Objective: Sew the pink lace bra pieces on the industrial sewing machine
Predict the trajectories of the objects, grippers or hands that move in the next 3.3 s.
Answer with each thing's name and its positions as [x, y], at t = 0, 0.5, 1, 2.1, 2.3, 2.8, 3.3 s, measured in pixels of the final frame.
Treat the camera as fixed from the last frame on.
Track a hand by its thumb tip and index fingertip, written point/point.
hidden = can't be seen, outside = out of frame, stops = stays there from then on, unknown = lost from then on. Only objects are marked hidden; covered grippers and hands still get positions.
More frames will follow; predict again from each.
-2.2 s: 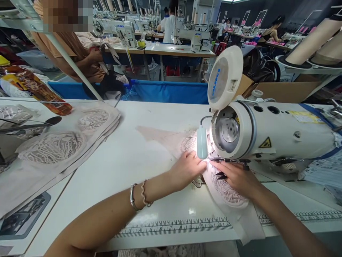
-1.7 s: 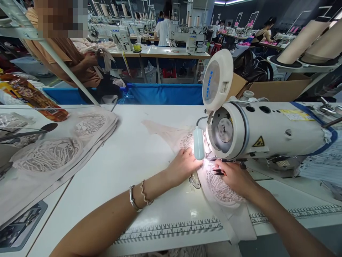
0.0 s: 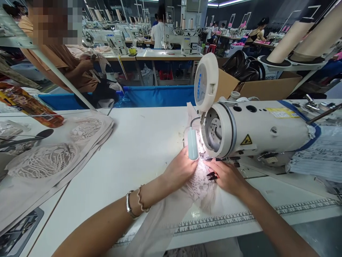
pink lace bra piece: [196, 173] [194, 167] [191, 164] [182, 156] [182, 155] [180, 153] [178, 148]
small black thread snips: [212, 176] [219, 181] [219, 182] [219, 182] [219, 181] [223, 184] [221, 180]
left hand: [195, 162]/[200, 165] [199, 173]/[198, 178] [192, 168]/[194, 175] [200, 171]/[193, 166] [198, 169]/[196, 168] [197, 174]/[204, 170] [194, 165]/[202, 165]
right hand: [217, 169]/[203, 162] [223, 172]/[207, 172] [220, 170]/[202, 168] [223, 170]/[207, 172] [222, 170]/[205, 169] [220, 170]/[212, 177] [227, 173]/[208, 169]

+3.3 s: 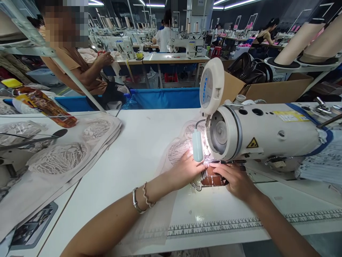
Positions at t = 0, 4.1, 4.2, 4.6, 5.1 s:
pink lace bra piece: [182, 150] [181, 141] stops
pink lace bra piece: hidden [188, 223] [190, 213] [210, 221] [217, 191]
small black thread snips: [226, 183] hidden [213, 228] [228, 219] [217, 169]
left hand: [198, 167]/[206, 167] [175, 197]/[177, 185] [166, 174]/[161, 164] [205, 209]/[211, 201] [205, 176]/[205, 180]

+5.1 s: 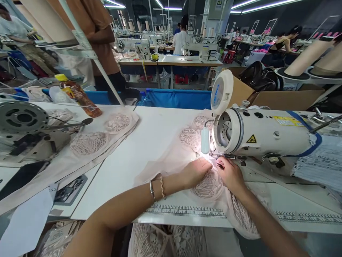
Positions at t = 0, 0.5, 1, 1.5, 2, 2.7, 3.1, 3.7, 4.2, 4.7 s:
pink lace bra piece: [218, 184] [218, 192] [219, 193] [218, 193] [220, 192] [215, 182] [211, 187] [213, 181] [213, 178] [213, 174]
small black thread snips: [220, 166] [219, 171] [215, 175] [214, 173] [219, 172] [215, 170] [224, 194] [222, 177] [223, 174] [225, 177]
left hand: [209, 169]/[208, 174] [216, 183]/[212, 165] [215, 183]/[213, 169] [215, 182]/[212, 164] [212, 181]/[214, 171] [204, 168]/[204, 170] [211, 180]/[210, 174] [212, 178]/[207, 173] [212, 184]/[210, 168] [213, 182]/[209, 166]
right hand: [218, 164]/[216, 165] [218, 168]/[218, 170] [220, 170]/[210, 160] [222, 170]/[212, 161] [222, 170]/[217, 166] [221, 166]/[213, 164] [221, 185]/[225, 194] [227, 177]/[212, 161] [228, 173]/[213, 162] unknown

